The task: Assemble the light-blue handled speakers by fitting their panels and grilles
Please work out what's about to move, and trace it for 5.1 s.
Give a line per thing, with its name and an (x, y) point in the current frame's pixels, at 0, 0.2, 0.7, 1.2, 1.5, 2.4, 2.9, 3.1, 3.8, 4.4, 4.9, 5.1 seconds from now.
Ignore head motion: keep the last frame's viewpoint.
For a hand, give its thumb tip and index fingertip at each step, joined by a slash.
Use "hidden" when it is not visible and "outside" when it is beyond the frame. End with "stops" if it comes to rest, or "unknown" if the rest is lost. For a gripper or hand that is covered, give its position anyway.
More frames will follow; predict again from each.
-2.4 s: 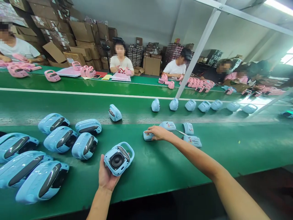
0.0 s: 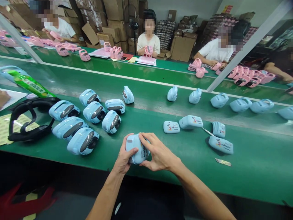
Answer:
light-blue handled speaker: (136, 149) (136, 149) (136, 149) (136, 151) (135, 152) (137, 139) (146, 137) (145, 137) (144, 118) (135, 93) stops
light-blue handled speaker: (173, 94) (173, 94) (173, 94) (173, 94) (173, 94) (173, 94) (173, 94) (173, 94) (173, 94) (151, 88) (154, 103) (154, 125)
light-blue printed grille panel: (143, 149) (144, 149) (144, 149) (144, 149) (144, 150) (135, 141) (144, 144) (143, 144) (143, 122) hidden hidden hidden
left hand: (139, 147)/(132, 135) (140, 146)/(133, 136) (138, 142)/(134, 136) (138, 143)/(134, 135) (141, 144)/(134, 136) (132, 138)/(128, 133) (136, 128)/(139, 130) (135, 129)/(139, 131) (123, 124)/(125, 121) (132, 131)/(134, 131) (134, 127)/(133, 126) (130, 123)/(144, 122)
right hand: (141, 166)/(135, 136) (141, 166)/(135, 137) (138, 169)/(134, 134) (138, 170)/(136, 135) (140, 170)/(136, 135) (147, 143)/(148, 126) (144, 140)/(147, 128) (149, 128)/(146, 132) (144, 109)/(145, 114) (150, 89)/(147, 87) (158, 99)/(160, 100) (152, 119)/(154, 126)

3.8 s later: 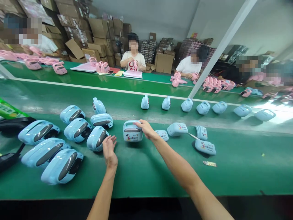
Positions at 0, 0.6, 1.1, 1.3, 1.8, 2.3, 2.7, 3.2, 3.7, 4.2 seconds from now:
light-blue handled speaker: (133, 131) (123, 108) stops
light-blue handled speaker: (145, 103) (139, 102) (142, 116) (140, 141) (131, 155) (128, 160) (126, 165) (125, 168) (127, 169) (129, 165)
light-blue printed grille panel: (162, 135) (162, 135) (162, 135) (162, 135) (159, 135) (136, 155) (138, 159) stops
left hand: (112, 140)/(114, 136) (123, 146)/(124, 146) (124, 141)/(123, 140) (120, 138)/(134, 135) (112, 150)/(124, 143) (131, 155)/(124, 145) (127, 155)/(129, 150) (128, 162)/(125, 149) (131, 157)/(128, 149) (130, 154)/(126, 149)
right hand: (134, 122)/(134, 126) (139, 102)/(136, 100) (146, 110)/(148, 112) (141, 131)/(144, 138) (165, 141)/(158, 131) (133, 162)/(134, 144) (135, 184)/(131, 147) (134, 186)/(128, 151) (135, 185)/(127, 151) (133, 184)/(126, 149)

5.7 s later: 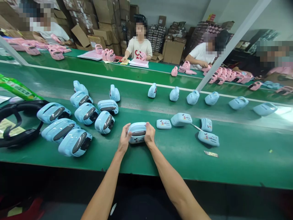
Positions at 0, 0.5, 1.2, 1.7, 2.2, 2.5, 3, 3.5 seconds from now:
light-blue handled speaker: (137, 133) (137, 134) (135, 132) (133, 131) (133, 133) (133, 135) (135, 135) (133, 139)
light-blue printed grille panel: (137, 139) (145, 139) (139, 136) (136, 135) (136, 138) (136, 140) (137, 143) hidden
left hand: (132, 130)/(132, 126) (143, 149)/(135, 125) (137, 130)/(134, 125) (129, 128)/(131, 123) (119, 125)/(129, 127) (119, 127)/(130, 131) (133, 140)/(126, 129) (136, 143)/(131, 131)
right hand: (147, 122)/(143, 129) (150, 120)/(139, 128) (142, 125)/(141, 128) (142, 126)/(141, 122) (131, 142)/(138, 125) (131, 143)/(137, 127) (139, 142)/(144, 127) (139, 141)/(144, 126)

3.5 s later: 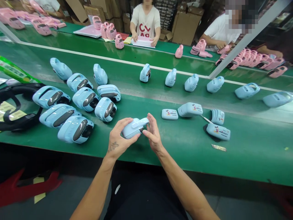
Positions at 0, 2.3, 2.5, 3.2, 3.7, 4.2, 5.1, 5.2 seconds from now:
light-blue handled speaker: (135, 128) (253, 140) stops
light-blue handled speaker: (145, 73) (136, 79) (131, 103) (133, 127) (134, 125) (132, 128) stops
light-blue printed grille panel: (170, 114) (170, 114) (166, 111) (164, 112) (163, 117) (155, 123) (164, 120) (164, 120)
left hand: (139, 133)/(134, 121) (133, 68)/(133, 71) (114, 95)/(120, 96) (116, 121)/(127, 116) (121, 123)/(126, 116) (118, 125)/(123, 118) unknown
right hand: (142, 132)/(148, 115) (174, 127)/(170, 116) (170, 118)/(162, 108) (169, 121)/(160, 111) (170, 115)/(160, 108) (155, 119)/(155, 115) (174, 130)/(164, 109) (181, 124)/(163, 110)

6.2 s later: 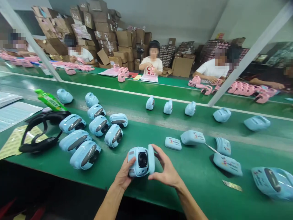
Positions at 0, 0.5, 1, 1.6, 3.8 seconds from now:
light-blue handled speaker: (138, 161) (138, 164) (138, 165) (140, 161) (85, 192)
light-blue printed grille panel: (152, 159) (145, 164) (146, 165) (148, 162) hidden
light-blue handled speaker: (168, 107) (168, 107) (168, 107) (168, 107) (153, 110)
left hand: (137, 155)/(136, 149) (141, 161)/(137, 148) (142, 161)/(138, 149) (144, 155)/(138, 148) (55, 205)/(66, 193)
right hand: (150, 179)/(152, 145) (140, 188)/(141, 149) (141, 189)/(140, 151) (142, 185)/(140, 148) (157, 107)/(153, 108)

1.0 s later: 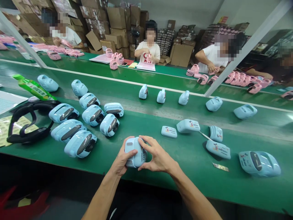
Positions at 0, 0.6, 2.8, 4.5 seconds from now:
light-blue handled speaker: (134, 152) (136, 149) (80, 180) (27, 145)
light-blue handled speaker: (161, 96) (161, 96) (148, 100) (106, 114)
left hand: (138, 149)/(133, 138) (139, 143)/(134, 137) (48, 193)/(60, 182) (70, 122)/(67, 120)
right hand: (137, 174)/(136, 140) (138, 170)/(135, 137) (153, 97)/(149, 98) (105, 106)/(101, 106)

